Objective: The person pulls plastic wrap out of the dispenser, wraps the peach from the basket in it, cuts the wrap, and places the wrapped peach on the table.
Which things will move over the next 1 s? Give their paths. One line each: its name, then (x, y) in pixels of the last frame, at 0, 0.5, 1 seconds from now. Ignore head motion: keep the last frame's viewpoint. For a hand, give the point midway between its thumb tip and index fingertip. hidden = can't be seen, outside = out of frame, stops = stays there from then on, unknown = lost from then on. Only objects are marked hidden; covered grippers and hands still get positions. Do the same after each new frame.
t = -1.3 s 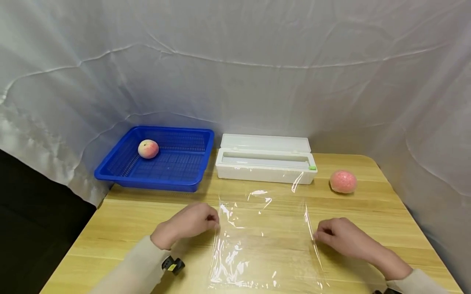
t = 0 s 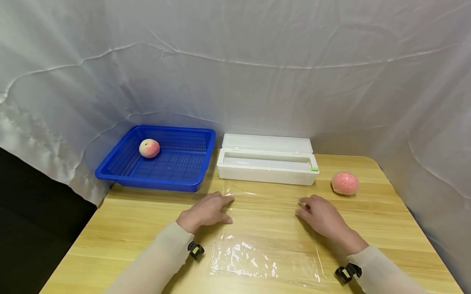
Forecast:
left hand: (234, 209) (234, 205) (206, 158)
right hand: (300, 206) (301, 204) (296, 214)

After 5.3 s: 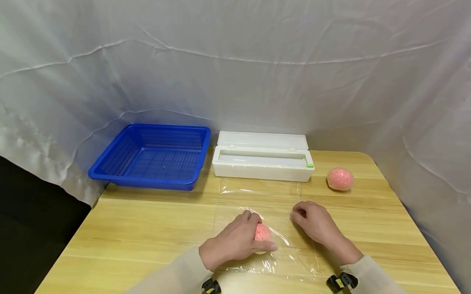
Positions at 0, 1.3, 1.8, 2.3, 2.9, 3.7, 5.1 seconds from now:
pink and cream peach: (261, 238) (265, 246) (265, 246) (268, 248) (265, 232) (263, 224) (263, 215)
clear plastic wrap sheet: (269, 229) (261, 225) (261, 222) (261, 218) (262, 212) (269, 208) (258, 203)
left hand: (269, 237) (245, 271) (244, 262) (268, 258) (270, 228) (261, 215) unknown
right hand: (294, 213) (289, 261) (290, 270) (291, 265) (290, 236) (308, 200) (264, 215)

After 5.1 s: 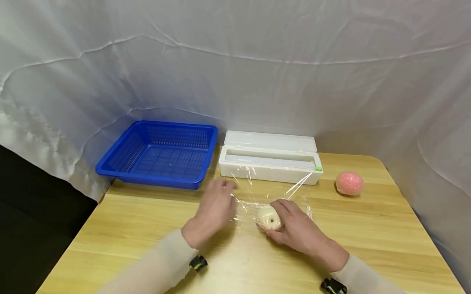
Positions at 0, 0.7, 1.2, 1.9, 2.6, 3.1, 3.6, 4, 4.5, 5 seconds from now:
pink and cream peach: (269, 218) (273, 212) (270, 207) (270, 201) (269, 198) (274, 196) (270, 190) (270, 186) stops
clear plastic wrap sheet: (265, 207) (268, 198) (269, 193) (266, 194) (255, 194) (262, 191) (268, 188) stops
right hand: (270, 218) (272, 207) (272, 209) (273, 202) (274, 195) (273, 199) (274, 194) (272, 184) stops

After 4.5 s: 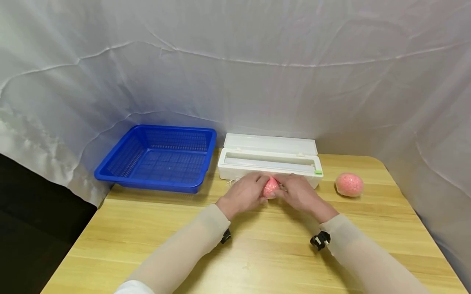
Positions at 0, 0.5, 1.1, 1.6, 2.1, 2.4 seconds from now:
right hand: (272, 183) (271, 185) (272, 187) (280, 192) (283, 190) unknown

